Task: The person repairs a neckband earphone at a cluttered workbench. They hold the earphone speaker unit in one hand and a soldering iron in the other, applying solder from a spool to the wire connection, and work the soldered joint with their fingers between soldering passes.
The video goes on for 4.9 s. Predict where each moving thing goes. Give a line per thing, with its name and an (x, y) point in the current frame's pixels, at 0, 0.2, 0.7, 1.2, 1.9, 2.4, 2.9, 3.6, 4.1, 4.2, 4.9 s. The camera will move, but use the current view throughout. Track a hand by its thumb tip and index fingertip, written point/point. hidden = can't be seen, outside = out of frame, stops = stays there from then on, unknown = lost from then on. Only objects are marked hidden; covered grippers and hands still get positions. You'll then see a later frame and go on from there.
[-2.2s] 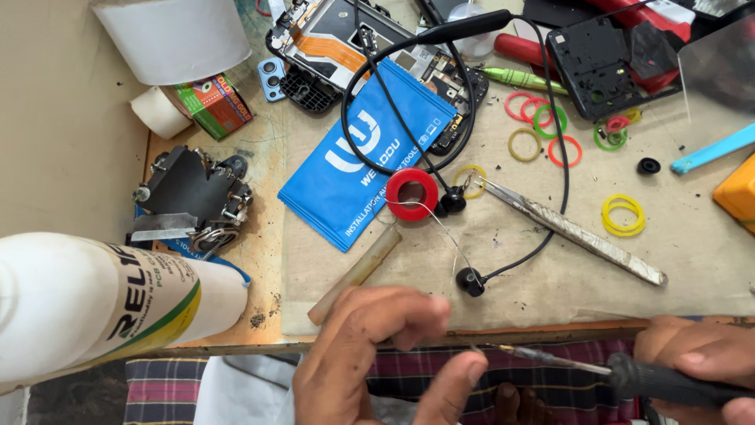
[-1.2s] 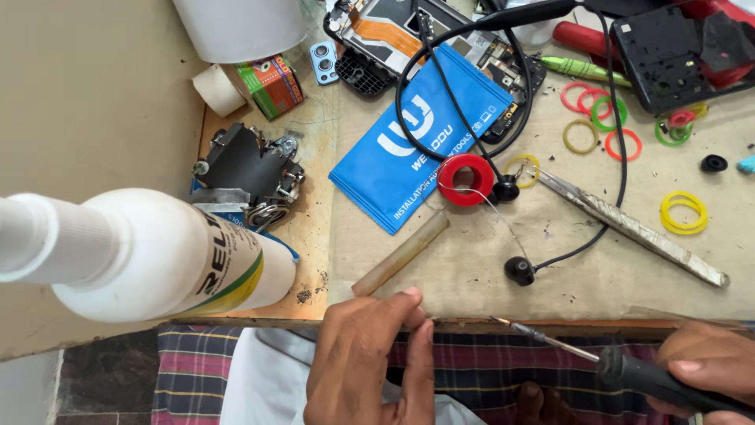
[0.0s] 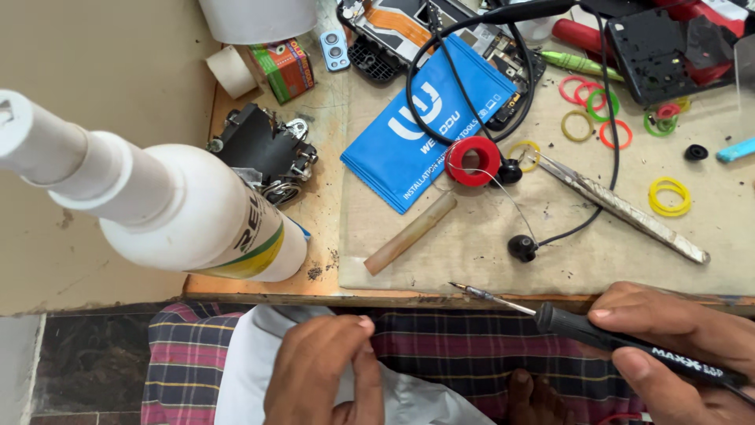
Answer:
black-handled soldering iron: (566, 323) (562, 324) (560, 323) (570, 324) (557, 323) (576, 324) (559, 323) (595, 342) (672, 312) (670, 311) (663, 314)
left hand: (368, 343)/(365, 327) (361, 338)/(360, 323) (350, 322)/(351, 309) (366, 320)/(349, 320) (369, 324)/(354, 316) (360, 328)/(352, 319) (355, 327)/(349, 315) (359, 327)/(351, 315) (542, 267)/(536, 226) (542, 255)/(536, 217) (533, 240)/(527, 203)
right hand: (626, 351)/(609, 313) (618, 349)/(602, 311) (620, 351)/(602, 311) (638, 350)/(615, 309) (615, 349)/(597, 313) (638, 345)/(616, 305) (610, 347)/(594, 312) (682, 359)/(643, 320) outside/(741, 319) (738, 345)/(735, 305) (740, 354)/(726, 304)

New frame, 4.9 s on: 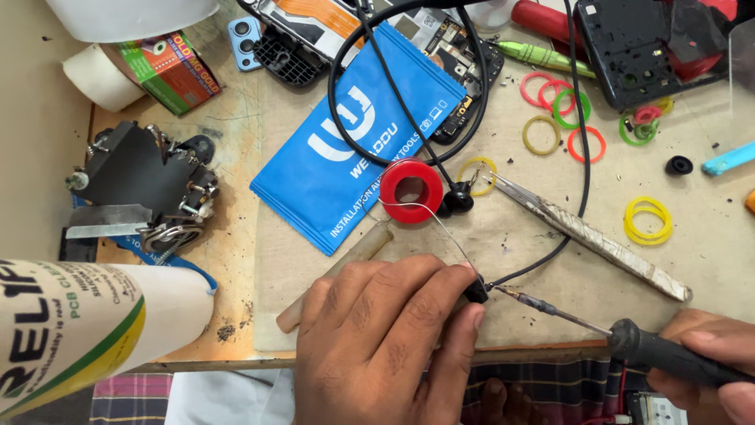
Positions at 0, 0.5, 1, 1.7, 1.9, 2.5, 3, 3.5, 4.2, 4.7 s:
black-handled soldering iron: (632, 344) (623, 342) (624, 348) (622, 343) (621, 341) (619, 344) (621, 342) (643, 347) (609, 337) (607, 340)
black wired earbud of the neckband earphone: (475, 290) (476, 289) (475, 290) (475, 291) (476, 291) (476, 290) (477, 287) (472, 275) stops
left hand: (475, 314)/(465, 272) (475, 313)/(465, 271) (474, 312)/(464, 272) (470, 306)/(464, 273) (470, 307)/(464, 274) (472, 307)/(467, 275) (475, 307)/(470, 280) (479, 301)/(462, 253) (477, 295)/(466, 260) (478, 294)/(466, 259)
right hand: (712, 393)/(698, 336) (724, 380)/(691, 328) (717, 391)/(693, 338) (704, 385)/(690, 332) (705, 387)/(690, 333) (712, 386)/(685, 332) (719, 383)/(686, 330) (717, 354)/(681, 342) (686, 383)/(667, 327) (685, 388)/(663, 331)

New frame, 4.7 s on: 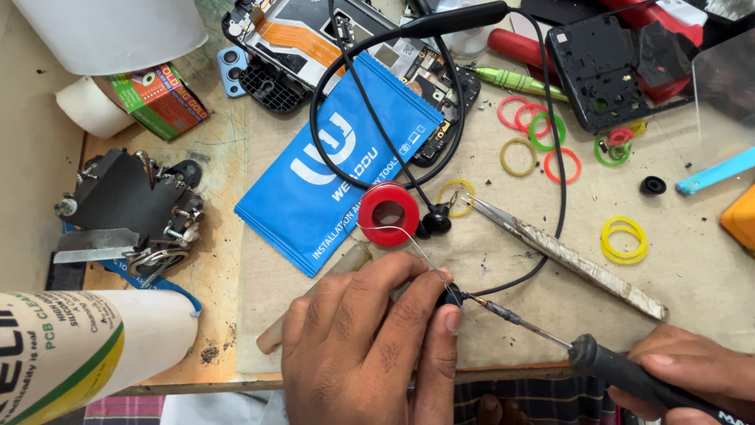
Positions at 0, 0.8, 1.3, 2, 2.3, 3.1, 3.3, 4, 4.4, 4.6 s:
black-handled soldering iron: (593, 358) (586, 362) (586, 366) (581, 366) (585, 364) (616, 377) (631, 395) (603, 394) (575, 394) (571, 391)
black wired earbud of the neckband earphone: (452, 296) (452, 294) (450, 290) (451, 288) (451, 288) (452, 303) (457, 315) stops
left hand: (452, 316)/(440, 281) (449, 305)/(436, 278) (447, 297)/(434, 276) (449, 295)/(435, 275) (448, 295)/(435, 275) (456, 327)/(438, 288) (458, 341)/(436, 300) (458, 326)/(434, 290) (459, 331)/(435, 293) (460, 334)/(436, 296)
right hand: (673, 407)/(648, 349) (647, 369)/(620, 382) (659, 386)/(631, 388) (650, 381)/(631, 391) (655, 404)/(626, 385) (686, 400)/(654, 402) (685, 414)/(663, 418) (645, 414)/(627, 411) (618, 421)/(611, 417) (613, 417)/(606, 412)

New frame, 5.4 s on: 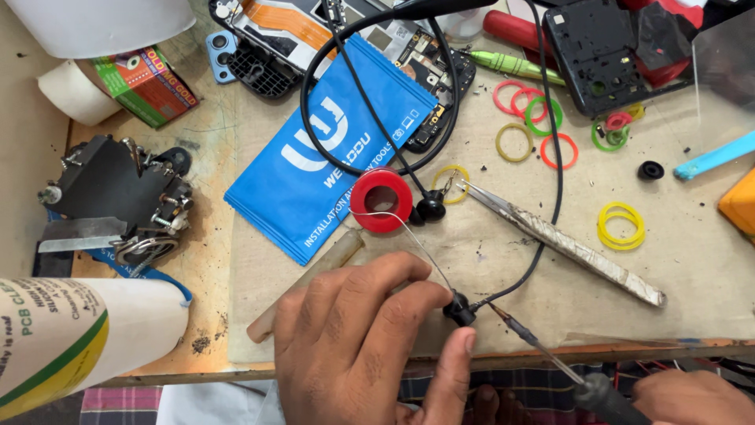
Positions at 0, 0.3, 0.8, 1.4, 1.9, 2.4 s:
black-handled soldering iron: (597, 393) (598, 395) (624, 391) (598, 397) (594, 398) (588, 397)
left hand: (462, 336)/(436, 298) (458, 343)/(444, 312) (472, 342)/(455, 328) (470, 349)/(455, 331) (478, 358)/(466, 347) (478, 354)/(456, 341)
right hand: (627, 415)/(621, 411) (631, 419)/(622, 410) (678, 416)/(661, 416) (644, 414)/(641, 411) (638, 418)/(631, 412) (639, 416)/(631, 422)

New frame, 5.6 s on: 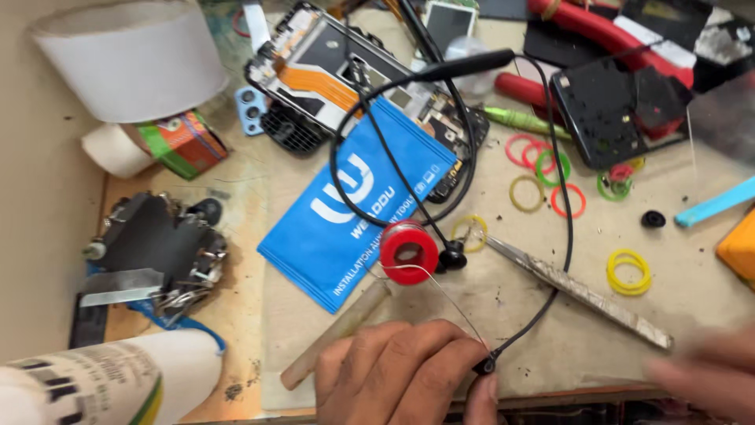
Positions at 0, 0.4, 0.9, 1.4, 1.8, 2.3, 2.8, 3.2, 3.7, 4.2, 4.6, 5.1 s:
black wired earbud of the neckband earphone: (485, 365) (486, 366) (500, 371) (492, 365) (490, 360) (485, 357) (484, 360) (495, 365) (508, 362) (528, 364) (537, 351) (550, 350)
left hand: (484, 385)/(472, 351) (477, 367)/(473, 336) (489, 368)/(492, 341) (499, 375)/(486, 338) (494, 377)/(486, 335) (485, 377)/(480, 334) (487, 369)/(477, 324) (491, 345)/(481, 329) (472, 362)/(476, 332) (472, 369)/(474, 336) (485, 376)/(474, 341) (498, 385)/(472, 341)
right hand: (640, 395)/(616, 353) (535, 349)/(505, 332) (543, 369)/(523, 341) (553, 375)/(554, 338) (577, 367)/(589, 359) (642, 355)/(644, 352) (555, 368)/(553, 328) (525, 356)/(492, 349) (524, 356)/(532, 345) (534, 358)/(556, 347) (551, 341)/(566, 331) (563, 334)/(573, 326)

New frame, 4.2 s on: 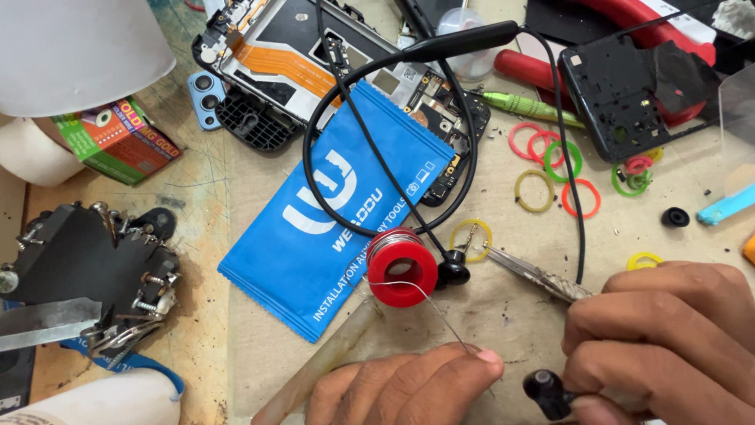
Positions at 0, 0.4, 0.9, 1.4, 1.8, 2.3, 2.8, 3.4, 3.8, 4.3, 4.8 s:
black wired earbud of the neckband earphone: (547, 393) (558, 379) (576, 381) (540, 391) (536, 396) (470, 372) outside outside outside (497, 411) (510, 383)
left hand: (484, 403)/(485, 363) (499, 410)/(485, 369) (514, 418)/(482, 368) (561, 417)/(534, 364) (555, 417)/(525, 379) (473, 400)/(453, 350) unknown
right hand: (554, 386)/(581, 374) (576, 369)/(592, 357) (594, 365)/(601, 352) (558, 399)/(577, 366) (565, 424)/(566, 327) (635, 420)/(664, 411) outside outside outside (533, 405)/(545, 376) (539, 391)/(550, 352)

